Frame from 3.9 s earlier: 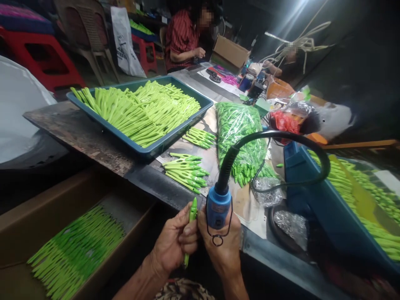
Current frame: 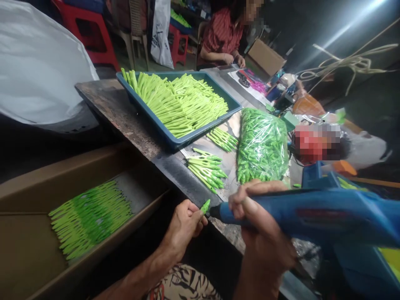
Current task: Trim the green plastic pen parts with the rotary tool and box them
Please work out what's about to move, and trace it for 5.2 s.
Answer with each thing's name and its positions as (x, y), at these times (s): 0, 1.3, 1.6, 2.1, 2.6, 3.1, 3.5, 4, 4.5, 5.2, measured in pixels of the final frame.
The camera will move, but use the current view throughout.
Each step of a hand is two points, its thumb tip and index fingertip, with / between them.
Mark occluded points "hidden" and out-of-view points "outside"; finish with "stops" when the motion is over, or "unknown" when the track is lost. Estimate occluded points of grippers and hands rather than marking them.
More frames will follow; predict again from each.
blue corded rotary tool: (300, 215) (340, 246) (337, 239) (348, 240) (357, 241) (328, 215) (340, 226) (383, 262) (396, 273) outside
green plastic pen part: (199, 217) (207, 159) hidden hidden hidden hidden hidden hidden hidden hidden
green plastic pen part: hidden hidden hidden hidden hidden (224, 139) (238, 201) (241, 218) stops
left hand: (207, 209)/(202, 216) (210, 166)/(214, 171) (215, 158)/(217, 161) (224, 148)/(222, 147) (223, 149)/(222, 148) (231, 144)/(233, 147) (255, 192)/(246, 188) (249, 204)/(247, 210) (249, 206)/(248, 213) (243, 205)/(244, 210)
right hand: (254, 202)/(265, 197) (301, 220)/(298, 218) (304, 217)/(296, 216) unknown

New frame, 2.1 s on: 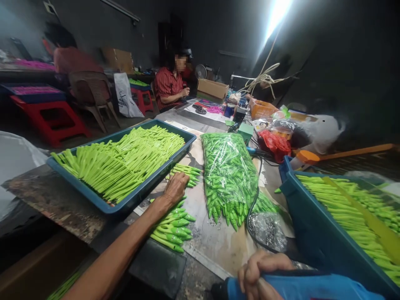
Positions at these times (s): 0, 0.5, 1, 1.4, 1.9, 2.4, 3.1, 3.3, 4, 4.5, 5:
blue corded rotary tool: (307, 294) (319, 289) (288, 248) (299, 265) outside outside outside outside outside outside outside
green plastic pen part: hidden hidden (179, 181) (195, 267) (211, 287) (212, 288) (207, 295) (207, 297) (206, 294) outside outside
left hand: (189, 185)/(188, 184) (190, 187)/(189, 185) (187, 184)/(191, 185) (212, 244)/(206, 238) (217, 258)/(218, 269) (219, 261)/(221, 272) (209, 264)/(211, 272) (210, 269)/(211, 276) (215, 280)/(217, 277) (198, 293)/outside outside

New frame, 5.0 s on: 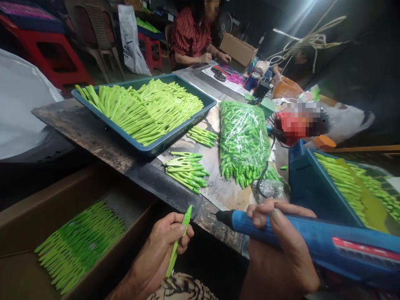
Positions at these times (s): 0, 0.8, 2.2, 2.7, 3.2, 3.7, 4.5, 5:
blue corded rotary tool: (325, 242) (273, 221) hidden (247, 202) (271, 219) (301, 238) (320, 233) (317, 220)
green plastic pen part: (179, 240) (176, 230) (178, 221) (179, 220) (179, 220) (178, 221) (186, 166) hidden
left hand: (188, 224)/(190, 227) (187, 213)/(183, 222) (188, 214)/(183, 222) (189, 213)/(184, 221) (189, 213)/(181, 222) (186, 216)/(182, 223) (194, 171)/(199, 171) (202, 150)/(205, 151)
right hand: (276, 214)/(283, 209) (231, 202)/(236, 195) unknown

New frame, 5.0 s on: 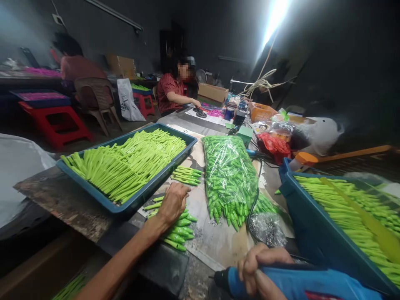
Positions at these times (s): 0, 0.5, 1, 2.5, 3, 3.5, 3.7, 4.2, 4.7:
blue corded rotary tool: (303, 287) (305, 277) (309, 278) (300, 263) (308, 272) (313, 281) (320, 287) outside outside
green plastic pen part: hidden hidden (185, 184) hidden hidden hidden (217, 288) (219, 275) (223, 276)
left hand: (186, 194)/(191, 193) (193, 184)/(192, 183) (193, 186)/(194, 186) unknown
right hand: (259, 270)/(255, 261) (284, 268)/(266, 260) (268, 254)/(271, 250) (265, 235)/(274, 233) (268, 240)/(278, 240) (272, 244)/(278, 243) (278, 249)/(284, 246) (294, 268)/(303, 264) (299, 272)/(308, 267)

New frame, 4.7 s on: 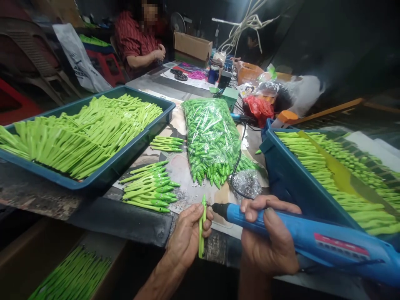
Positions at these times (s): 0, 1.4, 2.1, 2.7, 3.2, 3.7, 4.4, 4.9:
blue corded rotary tool: (311, 238) (340, 249) (342, 249) (342, 248) (340, 247) (340, 250) (334, 245) (333, 245)
right hand: (268, 211)/(276, 206) (297, 223)/(303, 214) (301, 225)/(304, 214) (302, 226)/(303, 215) (300, 225)/(302, 214) (300, 227)/(303, 216) (296, 223)/(298, 213) (293, 223)/(296, 212)

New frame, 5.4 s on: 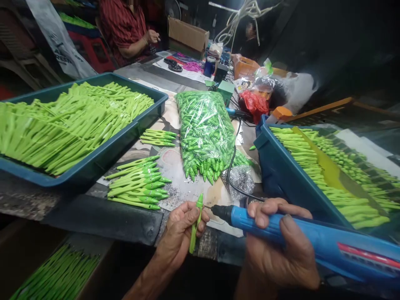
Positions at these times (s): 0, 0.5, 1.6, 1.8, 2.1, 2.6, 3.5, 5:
blue corded rotary tool: (325, 243) (326, 250) (265, 271) (247, 277) (233, 284) (200, 299) (149, 290) (134, 290)
green plastic pen part: (196, 223) (192, 217) (136, 277) (122, 285) (119, 286) (128, 276) (126, 273) (132, 260)
left hand: (202, 207)/(202, 212) (200, 211)/(198, 211) (145, 253)/(153, 255) (135, 256)/(140, 266) (135, 255)/(137, 266) (137, 249)/(140, 259) (139, 249)/(133, 259) (142, 249)/(135, 256)
right hand: (285, 221)/(288, 211) (283, 225)/(288, 213) (241, 245)/(246, 232) (224, 250)/(227, 236) (212, 258)/(212, 240) (180, 268)/(180, 248) (131, 262)/(139, 243) (120, 261)/(123, 246)

